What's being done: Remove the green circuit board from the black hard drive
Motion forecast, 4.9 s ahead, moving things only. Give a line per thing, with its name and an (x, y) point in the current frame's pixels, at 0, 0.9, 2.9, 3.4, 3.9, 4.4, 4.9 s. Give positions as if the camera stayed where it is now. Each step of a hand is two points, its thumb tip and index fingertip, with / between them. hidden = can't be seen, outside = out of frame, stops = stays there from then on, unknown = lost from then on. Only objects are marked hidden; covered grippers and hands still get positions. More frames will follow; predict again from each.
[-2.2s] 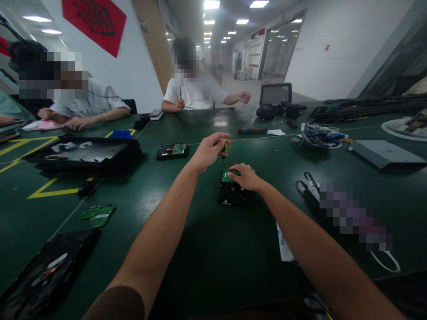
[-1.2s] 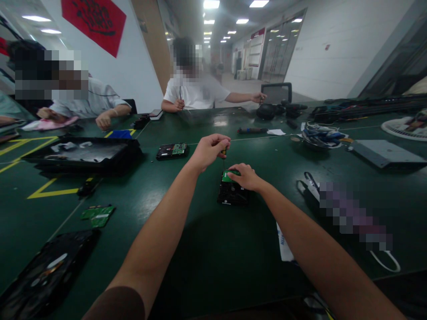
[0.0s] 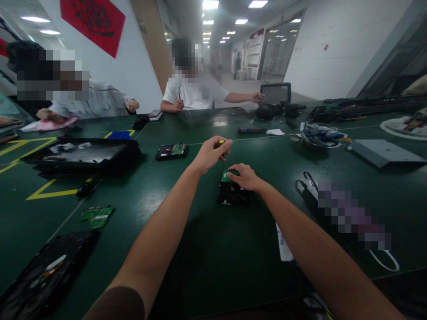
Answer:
yellow-and-black screwdriver: (222, 152) (224, 152) (256, 173) (253, 173) (244, 173) (237, 186) (248, 161)
black hard drive: (234, 191) (234, 191) (233, 189) (233, 189) (229, 196) (217, 213) (214, 213)
green circuit board: (229, 177) (229, 177) (232, 176) (232, 176) (229, 181) (216, 196) (216, 197)
black hard drive with silver strip: (47, 273) (47, 273) (59, 275) (94, 246) (168, 203) (209, 175) (228, 170)
green circuit board with chips: (97, 216) (97, 216) (97, 216) (118, 207) (184, 179) (218, 162) (236, 158)
left hand: (232, 141)/(230, 145) (234, 144)/(231, 144) (94, 232)/(87, 219) (125, 219)/(116, 208) (192, 191)/(185, 180) (225, 169)/(215, 160) (243, 161)/(228, 154)
right hand: (227, 173)/(228, 170) (227, 173)/(228, 170) (241, 174)/(239, 172) (241, 175)/(238, 172) (237, 179)/(236, 178) (226, 192)/(225, 191) (243, 164)/(244, 164)

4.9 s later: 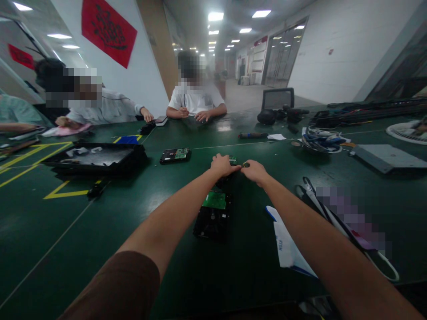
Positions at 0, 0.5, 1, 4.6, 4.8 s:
black hard drive: (213, 216) (218, 223) (178, 224) (99, 252) (99, 252)
green circuit board: (216, 200) (203, 202) (190, 203) (102, 218) (104, 218)
black hard drive with silver strip: (224, 174) (217, 174) (217, 175) (207, 185) (207, 185)
green circuit board with chips: (233, 163) (225, 161) (223, 161) (236, 171) (236, 171)
left hand: (242, 165)/(227, 159) (240, 210)/(217, 182) (195, 211)/(184, 189) (124, 201)/(113, 206) (126, 199)/(114, 205)
right hand: (242, 169)/(243, 168) (219, 162)/(233, 159) (211, 168)/(227, 163) (233, 178)/(243, 171) (233, 179)/(242, 170)

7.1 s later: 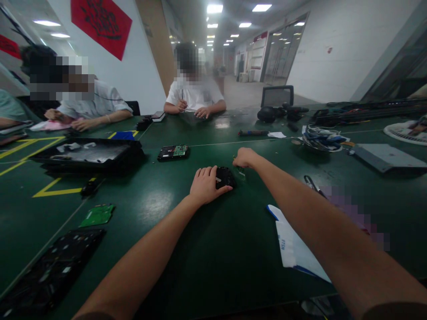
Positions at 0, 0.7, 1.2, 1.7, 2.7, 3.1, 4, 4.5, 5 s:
yellow-and-black screwdriver: hidden (238, 159) (261, 163) (265, 174) (260, 176) (265, 169) (233, 167) (250, 165) (238, 162)
black hard drive with silver strip: (218, 180) (218, 180) (216, 183) (223, 179) (213, 179) (213, 180) (212, 180) (210, 181) (205, 174)
green circuit board with chips: (241, 171) (243, 169) (257, 179) (250, 176) (241, 174) (243, 166) (222, 177) (224, 174) (219, 175)
left hand: (231, 186)/(218, 166) (231, 187)/(218, 166) (231, 191)/(218, 169) (239, 182)/(221, 165) (226, 186)/(214, 166) (226, 189)/(216, 165) (219, 195)/(212, 164) (237, 191)/(232, 178) (217, 189)/(220, 182)
right hand: (235, 166)/(239, 165) (237, 166)/(238, 161) (256, 170)/(258, 172) (251, 169)/(253, 167) (245, 173)/(246, 171) (248, 162)/(252, 154) (224, 176)/(228, 168) (243, 167)/(248, 167) (233, 166)/(234, 165)

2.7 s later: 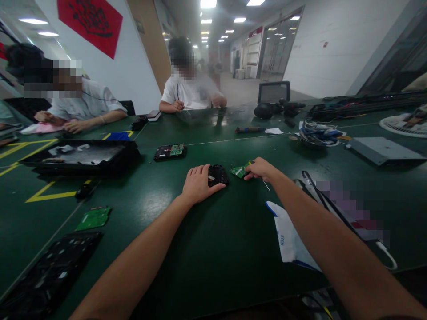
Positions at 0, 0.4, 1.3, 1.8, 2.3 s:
yellow-and-black screwdriver: (258, 173) (263, 166) (230, 165) (248, 162) (236, 160)
black hard drive with silver strip: (211, 178) (211, 179) (211, 178) (208, 180) (203, 173)
green circuit board with chips: (240, 172) (241, 164) (220, 175) (222, 173) (217, 173)
left hand: (224, 184)/(211, 164) (225, 187)/(214, 164) (217, 193)/(209, 162) (235, 189)/(230, 176) (216, 187)/(218, 181)
right hand: (243, 170)/(244, 168) (245, 159)/(249, 151) (222, 174)/(226, 166) (241, 164)/(245, 164) (230, 164)/(232, 163)

